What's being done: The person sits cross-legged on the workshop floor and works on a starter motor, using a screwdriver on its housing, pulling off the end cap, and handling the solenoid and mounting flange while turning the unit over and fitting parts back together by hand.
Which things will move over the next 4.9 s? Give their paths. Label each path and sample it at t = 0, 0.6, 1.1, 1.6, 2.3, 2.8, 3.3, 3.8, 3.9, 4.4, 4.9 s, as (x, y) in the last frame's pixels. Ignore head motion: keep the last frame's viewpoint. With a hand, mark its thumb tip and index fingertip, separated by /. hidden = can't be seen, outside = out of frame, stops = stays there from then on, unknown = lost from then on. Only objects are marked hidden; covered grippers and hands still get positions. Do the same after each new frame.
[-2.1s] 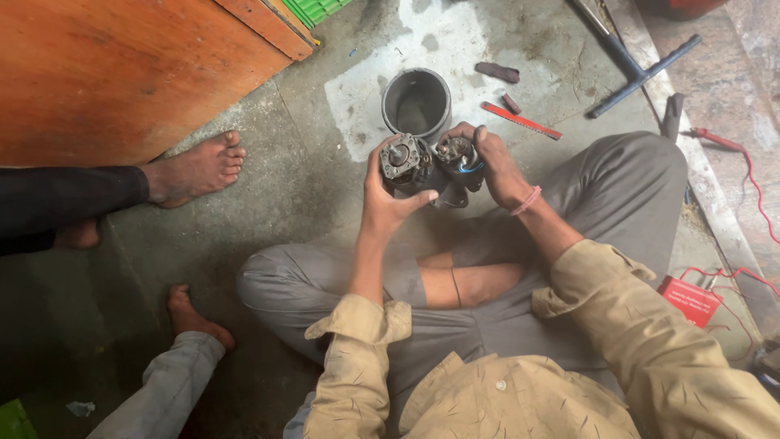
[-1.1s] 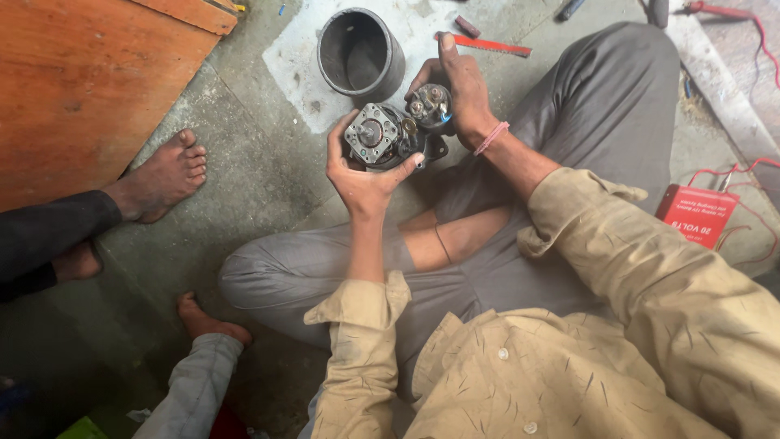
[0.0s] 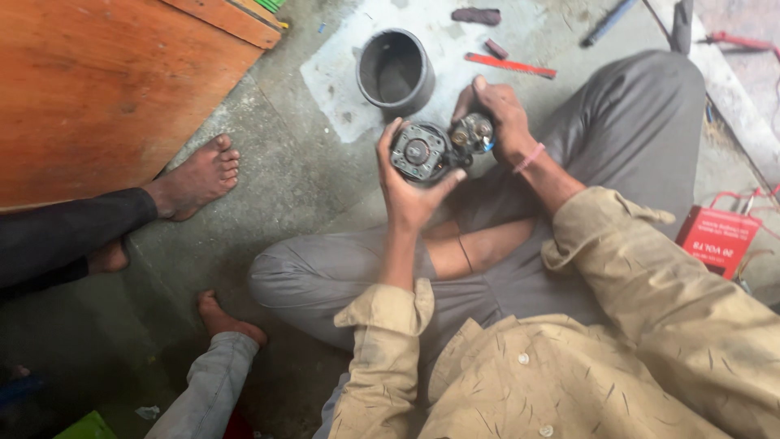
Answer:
left hand: (461, 174)/(399, 124) (442, 163)/(418, 124) (458, 182)/(391, 117) (451, 164)/(405, 117) (450, 161)/(405, 114) (447, 163)/(405, 113) (452, 163)/(410, 111) stops
right hand: (483, 77)/(462, 120) (483, 79)/(467, 118) (482, 75)/(466, 116) (473, 71)/(459, 92) (478, 123)/(472, 98) (464, 144)/(453, 113) (466, 139)/(455, 124) (467, 142)/(452, 124) (472, 132)/(455, 113) outside outside

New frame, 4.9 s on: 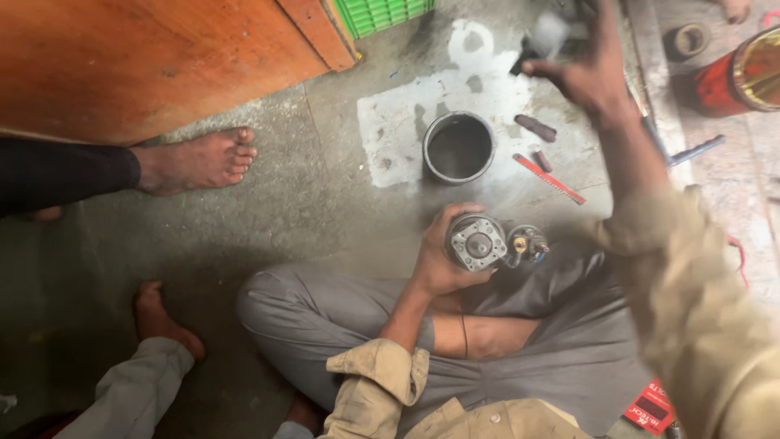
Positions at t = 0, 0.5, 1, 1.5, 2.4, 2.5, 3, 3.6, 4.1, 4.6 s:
starter motor with solenoid: (489, 243) (490, 247) (492, 248) (490, 246) (500, 259) (503, 260) (508, 258) (510, 257) (511, 258) (517, 262)
round metal end cap: (551, 39) (577, 185) (577, 187) (566, 207) (475, 251) (473, 252) (485, 248) (484, 255) stops
left hand: (493, 270)/(478, 208) (496, 274)/(478, 213) (496, 275)/(477, 215) (498, 275)/(479, 218) (496, 270)/(480, 220) (497, 272)/(478, 221) (495, 272)/(488, 232) (491, 269)/(472, 218) (493, 271)/(480, 225) (495, 268)/(474, 212)
right hand: (529, 74)/(557, 14) (630, 193)/(574, 161) (646, 186)/(574, 160) (609, 199)/(564, 167) (495, 292)/(460, 219) (498, 293)/(445, 221) (522, 274)/(442, 237) (521, 270)/(440, 249) (532, 281)/(435, 248) (528, 274)/(435, 259)

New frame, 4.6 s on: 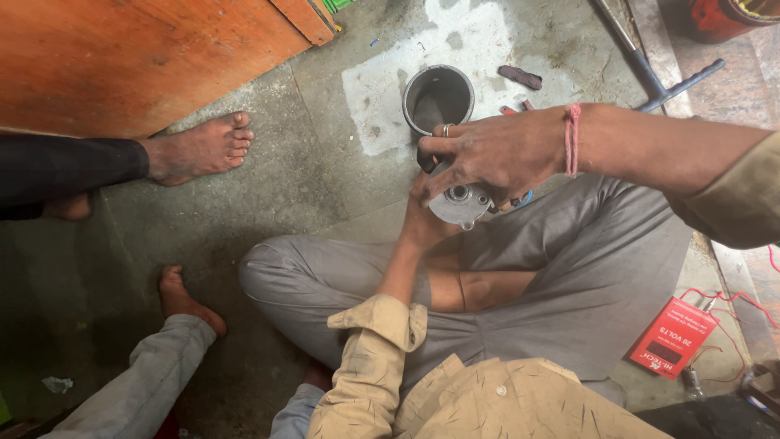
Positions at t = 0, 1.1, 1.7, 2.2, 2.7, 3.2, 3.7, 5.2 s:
starter motor with solenoid: (500, 204) (501, 201) (488, 188) (484, 188) (475, 187) (476, 180) (473, 175) (492, 179)
round metal end cap: (459, 198) (460, 197) (453, 193) (448, 192) (438, 192) (438, 190) (437, 184) (485, 185)
red-handled pliers: outside outside outside outside outside outside outside (526, 271)
left hand: (480, 213)/(453, 158) (481, 212)/(464, 163) (478, 216)/(453, 157) (476, 214)/(454, 156) (473, 214)/(455, 158) (478, 209)/(456, 149) (483, 206)/(466, 146) (493, 206)/(466, 146)
right hand: (503, 207)/(411, 200) (508, 208)/(412, 200) (655, 71)/(673, 52) (623, 83)/(634, 57) outside outside outside (525, 320)/(535, 252)

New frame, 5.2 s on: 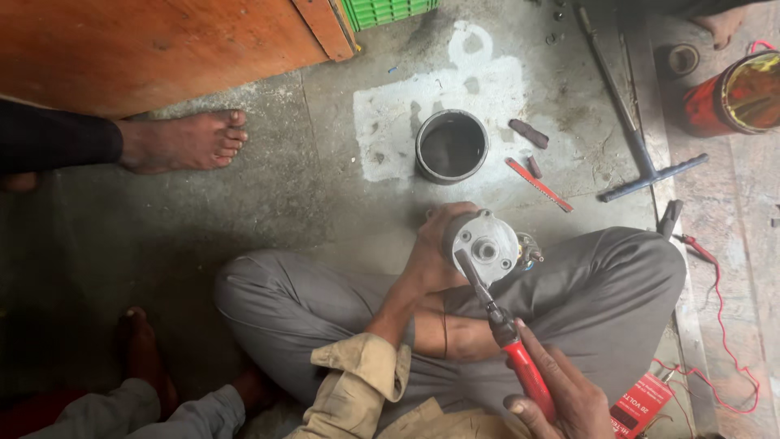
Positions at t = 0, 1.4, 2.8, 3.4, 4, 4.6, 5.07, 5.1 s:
round metal end cap: (485, 249) (470, 246) (469, 244) stops
red-handled pliers: (507, 334) (537, 345) (505, 327) (537, 306) (535, 342) (504, 327) (554, 176) (549, 173)
left hand: (490, 270)/(473, 208) (478, 259)/(463, 204) (475, 253)/(464, 202) (476, 263)/(462, 202) (478, 265)/(465, 202) (476, 262)/(464, 202) (477, 269)/(464, 203) (478, 268)/(464, 203)
right hand: (508, 395)/(524, 323) (534, 369)/(537, 301) (515, 365)/(522, 310) (537, 343)/(543, 285) (533, 373)/(539, 306) (519, 363)/(520, 299) (558, 221)/(575, 178) (552, 212)/(567, 171)

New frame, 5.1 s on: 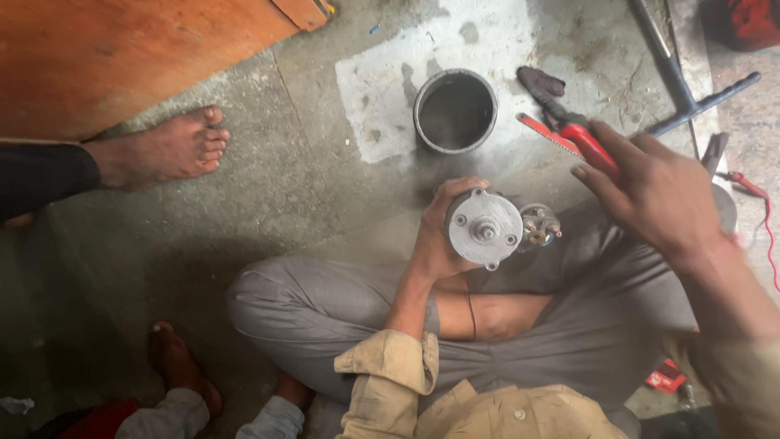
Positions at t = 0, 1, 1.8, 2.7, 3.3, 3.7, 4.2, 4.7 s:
starter motor with solenoid: (512, 226) (470, 227) (468, 214) (462, 214) (460, 213) (465, 212) (495, 226) (492, 226)
round metal end cap: (485, 228) (483, 225) (478, 220) (477, 221) (483, 227) (482, 225) (656, 256) (675, 277)
red-handled pliers: (573, 130) (534, 135) stops
left hand: (502, 251)/(480, 183) (501, 241)/(476, 179) (502, 248)/(478, 180) (498, 236)/(476, 179) (497, 236)/(475, 182) (498, 236)/(478, 185) (494, 247)/(480, 184) (503, 243)/(482, 181)
right hand: (582, 179)/(597, 128) (492, 270)/(483, 175) (499, 264)/(472, 178) (489, 269)/(469, 178) (492, 275)/(478, 191) (486, 276)/(487, 181) (613, 284)/(679, 209) (515, 272)/(541, 194)

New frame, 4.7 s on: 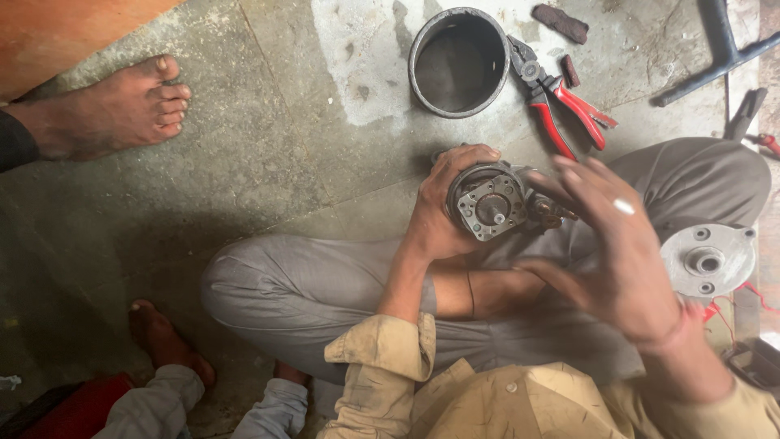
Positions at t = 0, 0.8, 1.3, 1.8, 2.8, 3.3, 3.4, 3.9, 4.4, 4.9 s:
starter motor with solenoid: (500, 204) (487, 206) (492, 212) (504, 207) (477, 200) (520, 213) (539, 208) (510, 213) (526, 213) (535, 208)
round metal end cap: (706, 260) (706, 260) (706, 260) (701, 273) (524, 262) (504, 231) (507, 235) (513, 247) (509, 241) (503, 230)
left hand: (510, 222)/(490, 153) (515, 230)/(488, 155) (511, 235)/(487, 160) (501, 232)/(489, 161) (514, 231)/(492, 159) (508, 232)/(491, 166) (505, 232)/(487, 167) (498, 237)/(491, 192) (511, 234)/(491, 173) (504, 219)/(484, 149)
right hand: (526, 260)/(568, 175) (473, 240)/(532, 162) (479, 252)/(515, 159) (643, 279)/(721, 200) (523, 309)/(518, 200) (540, 271)/(464, 183) (552, 257)/(468, 188) (550, 264)/(450, 215) (557, 260)/(449, 196) (552, 255)/(455, 207)

